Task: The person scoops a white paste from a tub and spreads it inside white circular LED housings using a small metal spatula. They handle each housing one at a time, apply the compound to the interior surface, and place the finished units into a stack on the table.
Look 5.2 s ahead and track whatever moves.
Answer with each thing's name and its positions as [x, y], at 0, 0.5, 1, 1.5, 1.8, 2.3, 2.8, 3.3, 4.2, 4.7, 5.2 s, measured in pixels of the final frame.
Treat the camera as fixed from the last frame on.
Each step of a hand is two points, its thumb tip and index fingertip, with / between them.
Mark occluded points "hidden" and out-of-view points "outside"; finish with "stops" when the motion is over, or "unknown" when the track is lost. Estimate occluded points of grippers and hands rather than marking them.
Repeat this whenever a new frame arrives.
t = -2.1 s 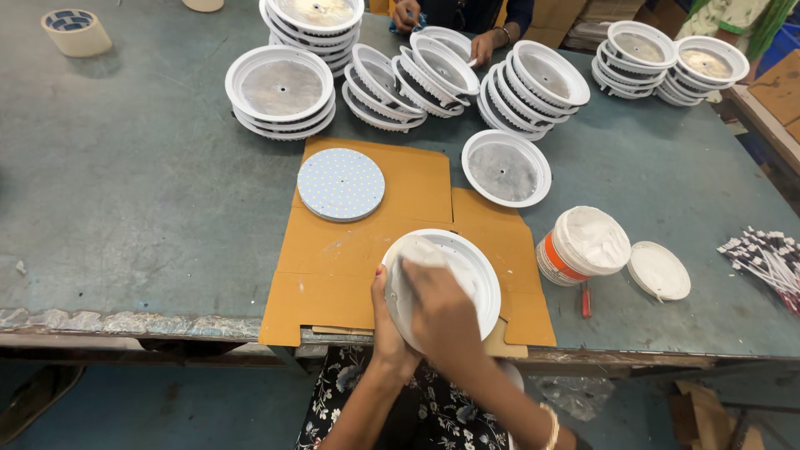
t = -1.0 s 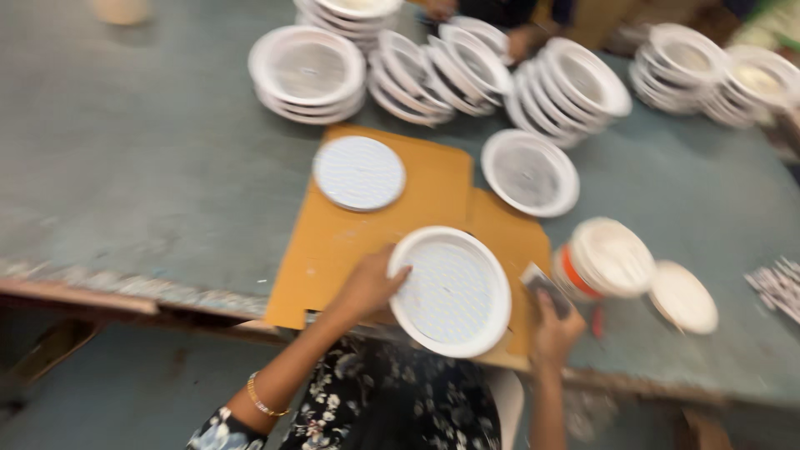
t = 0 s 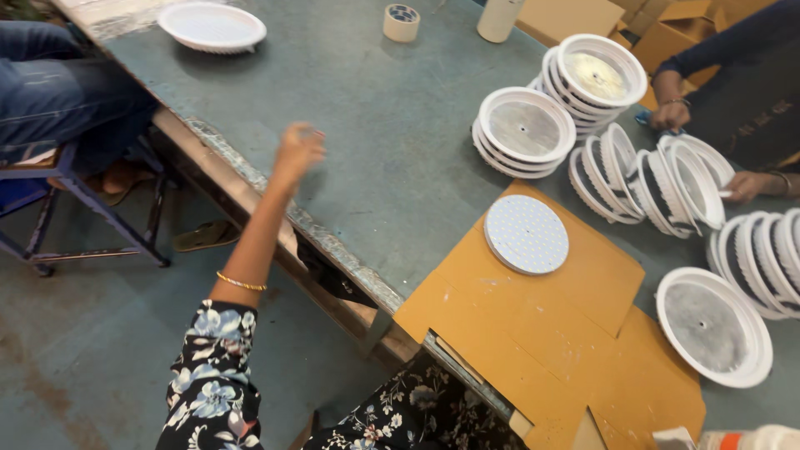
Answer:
white round LED housing: [711, 326] [711, 326] [734, 327] [650, 375] [607, 402] [607, 401] [592, 391] [594, 386] [585, 373] [579, 378] [595, 396]
small metal spatula: [662, 447] [659, 447] outside outside outside outside outside [775, 443] [710, 403] [588, 383] [617, 426]
left hand: [318, 136]/[310, 132] [576, 303]/[572, 295] [674, 305]/[671, 293] [589, 294]/[604, 296] [572, 323]/[576, 322] [529, 339]/[531, 319] [523, 326]/[531, 310] [525, 324]/[532, 309] [529, 317]/[528, 307] [538, 317]/[529, 314] [567, 334]/[583, 330]

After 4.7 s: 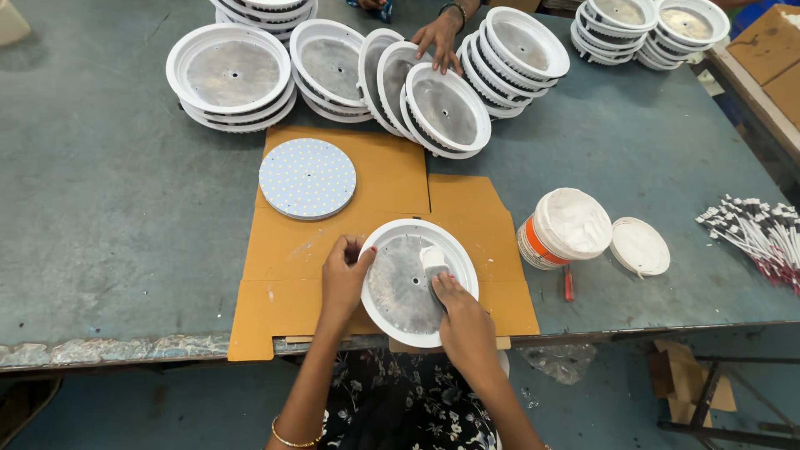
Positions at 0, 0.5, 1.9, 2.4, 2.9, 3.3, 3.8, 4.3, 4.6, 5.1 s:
white round LED housing: [416, 283] [422, 291] [444, 293] [452, 303] [451, 310] [443, 307] [445, 314] [447, 317] [450, 318] [448, 309]
small metal spatula: [438, 270] [470, 288] [457, 318] [472, 340] [484, 305] [459, 337] [462, 294] [475, 269] [427, 290] [443, 278]
left hand: [373, 247]/[367, 249] [393, 251]/[407, 235] [421, 244]/[434, 228] [434, 269]/[439, 247] [432, 296]/[427, 265] [410, 285]/[413, 259] [410, 291]/[414, 263] [408, 295]/[414, 268] [409, 291]/[416, 266] [408, 274]/[419, 255]
right hand: [453, 309]/[434, 277] [469, 291]/[469, 280] [486, 330]/[463, 311] [471, 345]/[464, 324] [476, 315]/[470, 299] [473, 347]/[455, 328] [467, 305]/[465, 284] [464, 272]/[471, 286] [436, 308]/[426, 287] [450, 289]/[436, 267]

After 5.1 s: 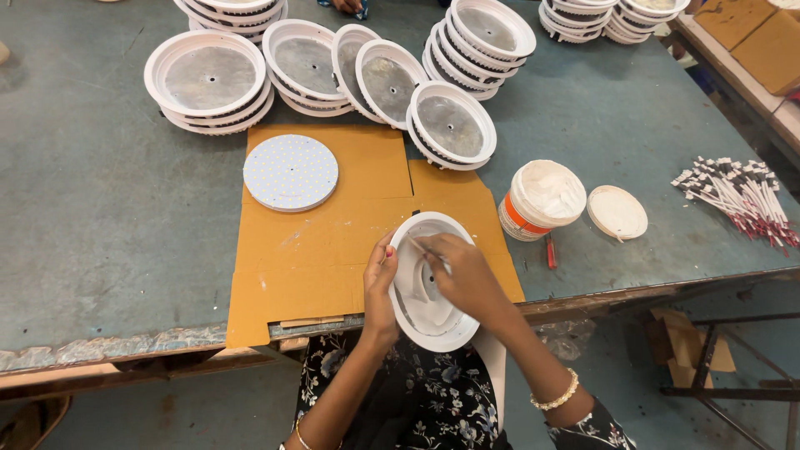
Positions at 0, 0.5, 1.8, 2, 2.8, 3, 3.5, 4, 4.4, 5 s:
white round LED housing: [434, 281] [429, 278] [421, 265] [421, 266] [421, 260] [428, 266] [418, 272] stops
small metal spatula: [425, 251] [437, 324] [465, 274] [467, 265] [444, 323] [437, 277] [476, 244] [553, 184] [542, 184] [557, 175]
flat round LED board: [290, 171] [290, 171] [290, 171] [290, 171] [290, 171] [290, 171] [290, 171] [289, 171] [290, 161] [368, 225]
left hand: [391, 250]/[402, 232] [386, 243]/[402, 230] [398, 244]/[406, 229] [399, 244]/[408, 228] [405, 258]/[408, 234] [397, 252]/[401, 233] [344, 168]/[283, 138] [342, 178]/[283, 138] [326, 153]/[271, 126] [290, 200]/[352, 177]
right hand: [433, 261]/[418, 241] [466, 324]/[433, 309] [470, 290]/[459, 270] [470, 271]/[459, 255] [447, 328]/[440, 301] [443, 279]/[437, 248] [496, 240]/[493, 229] [557, 189]/[548, 173] [544, 187]/[547, 164] [553, 173]/[570, 161]

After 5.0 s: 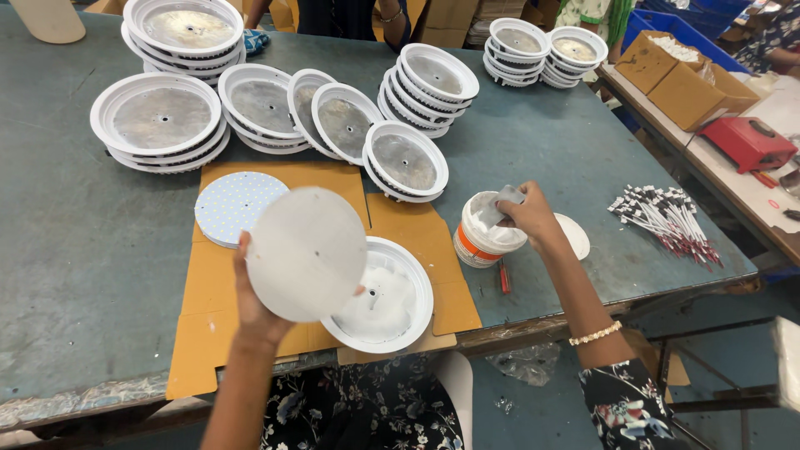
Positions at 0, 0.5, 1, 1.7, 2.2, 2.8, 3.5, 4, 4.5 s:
small metal spatula: [502, 205] [497, 202] [414, 275] [479, 193] [469, 172] [462, 203] [485, 208] [500, 226] [410, 272]
flat round LED board: [308, 254] [341, 280] [366, 283] [347, 291] [340, 295] [339, 291] [347, 295] stops
left hand: [239, 235]/[305, 212] [284, 262]/[338, 243] [318, 269]/[365, 246] [299, 278]/[347, 251] [296, 281]/[346, 255] [297, 277]/[344, 252] [307, 278]/[356, 254] [302, 280]/[353, 256] [302, 287]/[349, 262]
right hand: [499, 203]/[513, 192] [503, 199]/[514, 189] [404, 272]/[400, 241] [479, 192]/[485, 176] [460, 172]/[461, 154] [456, 199]/[450, 184] [479, 207]/[472, 190] [499, 225]/[490, 210] [427, 291]/[420, 267]

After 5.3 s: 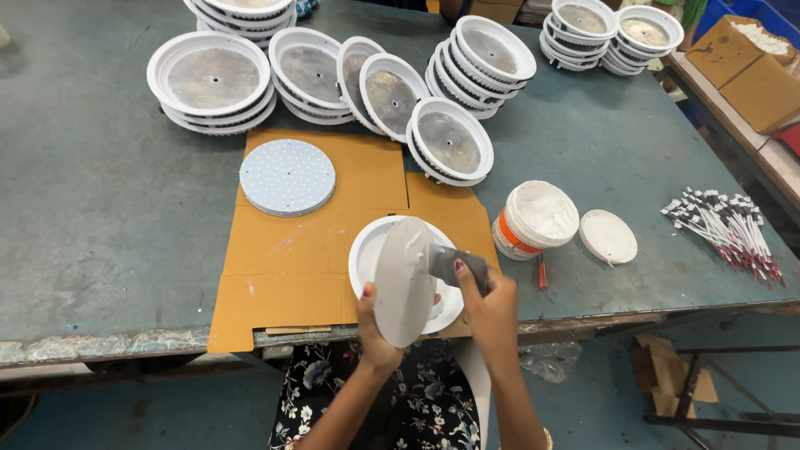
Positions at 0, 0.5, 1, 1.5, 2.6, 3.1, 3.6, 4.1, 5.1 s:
small metal spatula: [455, 266] [461, 260] [433, 302] [445, 271] [439, 302] [457, 307] [441, 311] [446, 271] [410, 284]
flat round LED board: [405, 281] [421, 291] [418, 284] [412, 285] [406, 279] [403, 271] [406, 269] [406, 276] [404, 282]
left hand: [362, 287]/[403, 261] [405, 297]/[423, 251] [394, 272]/[418, 255] [367, 258]/[414, 250] [383, 273]/[401, 243] [363, 271]/[399, 249] [383, 275]/[395, 240] [382, 277]/[405, 250] [362, 264]/[402, 251]
right hand: [460, 268]/[456, 269] [450, 265]/[451, 258] [431, 302]/[422, 280] [459, 284]/[442, 266] [431, 300]/[427, 284] [449, 310]/[441, 290] [434, 311]/[433, 309] [437, 279]/[435, 269] [423, 294]/[405, 271]

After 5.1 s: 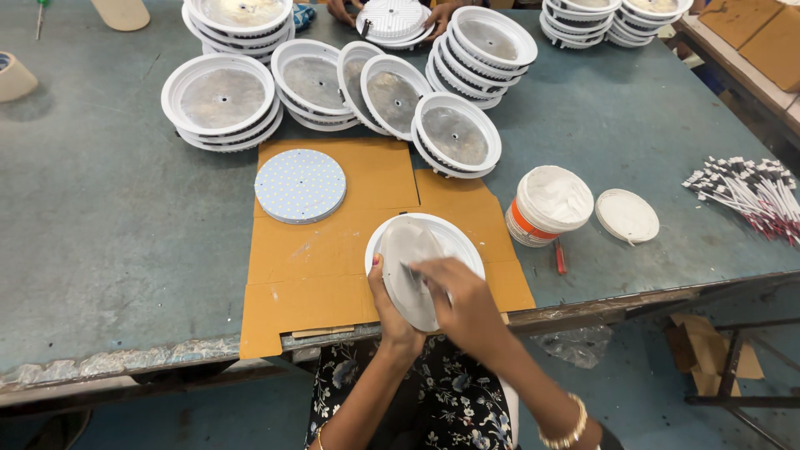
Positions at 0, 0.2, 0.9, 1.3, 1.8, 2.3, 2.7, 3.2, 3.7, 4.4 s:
small metal spatula: [419, 275] [424, 319] [456, 288] [437, 282] [461, 292] [462, 243] [408, 296] [410, 302] [435, 279] [507, 241]
flat round LED board: [415, 274] [415, 272] [419, 269] [423, 274] [415, 266] [420, 266] [415, 265] [414, 271] [378, 272] [421, 265]
left hand: [372, 259]/[411, 243] [374, 262]/[411, 245] [384, 266]/[425, 253] [386, 270]/[421, 253] [384, 269]/[412, 248] [402, 276]/[412, 231] [384, 271]/[412, 244] [370, 267]/[412, 247] [320, 252]/[371, 230] [431, 283]/[412, 241]
right hand: [432, 283]/[413, 263] [444, 321]/[428, 301] [450, 290]/[441, 277] [447, 286]/[434, 271] [453, 294]/[455, 287] [446, 252]/[448, 243] [423, 293]/[412, 269] [427, 307]/[407, 274] [462, 280]/[436, 262] [506, 249]/[508, 233]

